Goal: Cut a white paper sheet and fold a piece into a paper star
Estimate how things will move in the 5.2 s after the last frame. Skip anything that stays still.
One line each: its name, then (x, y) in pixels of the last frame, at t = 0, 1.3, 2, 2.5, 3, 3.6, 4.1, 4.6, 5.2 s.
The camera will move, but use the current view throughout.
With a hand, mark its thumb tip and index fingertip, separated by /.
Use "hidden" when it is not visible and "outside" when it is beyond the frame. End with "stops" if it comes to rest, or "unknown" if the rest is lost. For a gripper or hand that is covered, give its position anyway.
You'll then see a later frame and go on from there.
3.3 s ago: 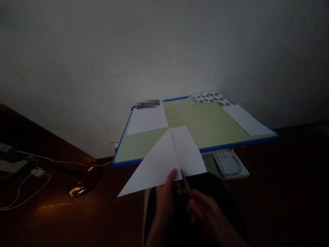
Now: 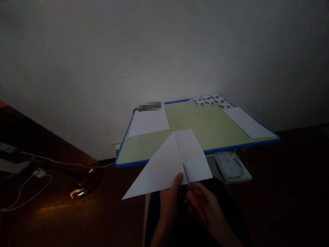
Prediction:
red-handled scissors: (193, 193) (193, 192) (193, 193) (200, 214) (214, 191) (204, 194) (208, 198) (199, 190) (196, 186)
right hand: (186, 191)/(185, 192) (189, 192)/(185, 191) (187, 192)/(184, 192) (193, 214)/(189, 208) (210, 196)/(199, 185) (206, 199)/(191, 189) (213, 201)/(193, 191) (197, 188)/(189, 190) (194, 183)/(186, 185)

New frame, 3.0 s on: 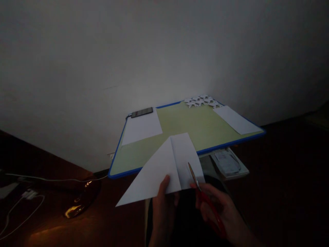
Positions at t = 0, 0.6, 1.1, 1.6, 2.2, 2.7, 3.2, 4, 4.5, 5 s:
red-handled scissors: (202, 195) (192, 199) (197, 202) (188, 195) (186, 191) (187, 192) stops
left hand: (170, 176)/(168, 182) (171, 176)/(172, 189) (171, 177)/(170, 189) (170, 178)/(172, 189) (173, 180)/(174, 189) (174, 181)/(174, 192) (173, 183)/(171, 187) stops
right hand: (196, 201)/(189, 190) (192, 204)/(181, 195) (201, 205)/(184, 197) (185, 194)/(180, 196) (182, 189)/(178, 191) (182, 190)/(178, 192) (184, 189)/(178, 189) (184, 188)/(181, 190) (183, 190)/(180, 190) (184, 190)/(181, 192)

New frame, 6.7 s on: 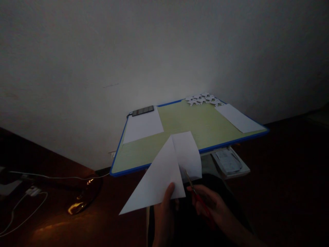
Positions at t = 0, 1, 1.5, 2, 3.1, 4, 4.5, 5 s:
red-handled scissors: (197, 197) (190, 193) (188, 190) (188, 188) (189, 189) (189, 190) (190, 193) (190, 189)
left hand: (174, 183)/(172, 189) (175, 185)/(176, 198) (176, 186)/(172, 190) stops
right hand: (195, 204)/(187, 191) (184, 192)/(179, 191) (183, 188)/(178, 186) (183, 185)/(178, 183) (182, 186)/(179, 185) (183, 187)/(178, 188) (183, 188)/(176, 193) (184, 185)/(176, 188)

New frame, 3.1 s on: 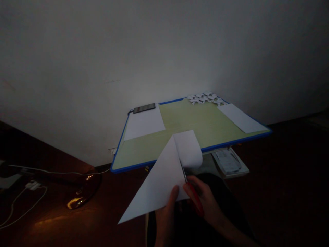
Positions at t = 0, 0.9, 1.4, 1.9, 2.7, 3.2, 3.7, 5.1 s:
red-handled scissors: (189, 188) (190, 189) (191, 192) (190, 188) (190, 187) (190, 187) (190, 186) (199, 192)
right hand: (183, 185)/(179, 184) (184, 186)/(179, 186) (184, 187)/(176, 192) (185, 184)/(176, 187) (184, 184)/(177, 184) (183, 183)/(177, 185) (183, 184)/(177, 185) (194, 194)/(184, 180)

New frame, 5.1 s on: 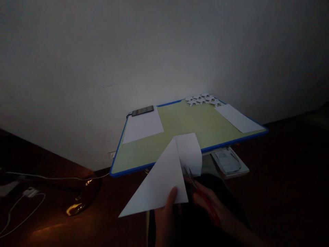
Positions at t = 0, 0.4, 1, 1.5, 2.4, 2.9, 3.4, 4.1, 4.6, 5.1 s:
folded white paper sheet: (170, 173) (169, 173) (171, 174) (172, 176) (173, 177) (177, 174) (176, 180) stops
red-handled scissors: (198, 192) (193, 192) (188, 185) (189, 183) (191, 182) (196, 181) (198, 186) (197, 190) stops
left hand: (176, 186)/(171, 187) (176, 188)/(172, 191) (176, 189)/(168, 185) (178, 191)/(171, 190) (175, 192)/(167, 187) (145, 206)/(156, 188) (143, 195)/(156, 182) (183, 173)/(178, 179) stops
right hand: (194, 195)/(184, 181) (188, 191)/(181, 185) (183, 182)/(177, 179) (183, 180)/(177, 178) (184, 179)/(177, 178) (188, 178)/(182, 177) (189, 187)/(185, 181) (189, 193)/(183, 181) (187, 192)/(181, 178) (185, 192)/(178, 182)

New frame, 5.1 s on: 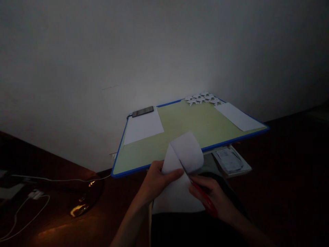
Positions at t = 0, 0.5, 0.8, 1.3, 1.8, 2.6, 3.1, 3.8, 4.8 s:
red-handled scissors: (198, 189) (197, 188) (197, 188) (196, 188) (196, 188) (197, 189) (198, 190) (205, 191) (199, 189)
left hand: (183, 172)/(179, 177) (183, 171)/(178, 177) (183, 172)/(179, 177) (180, 165)/(178, 172) (180, 165)/(179, 170) (179, 164)/(176, 170) (179, 165)/(178, 170) (175, 163)/(174, 172) (180, 165)/(175, 175)
right hand: (186, 190)/(179, 181) (186, 190)/(179, 185) (185, 188)/(179, 185) (184, 190)/(178, 183) (185, 189)/(178, 185) (184, 192)/(180, 187) (194, 204)/(182, 183) (204, 209)/(192, 198) (192, 196)/(183, 183)

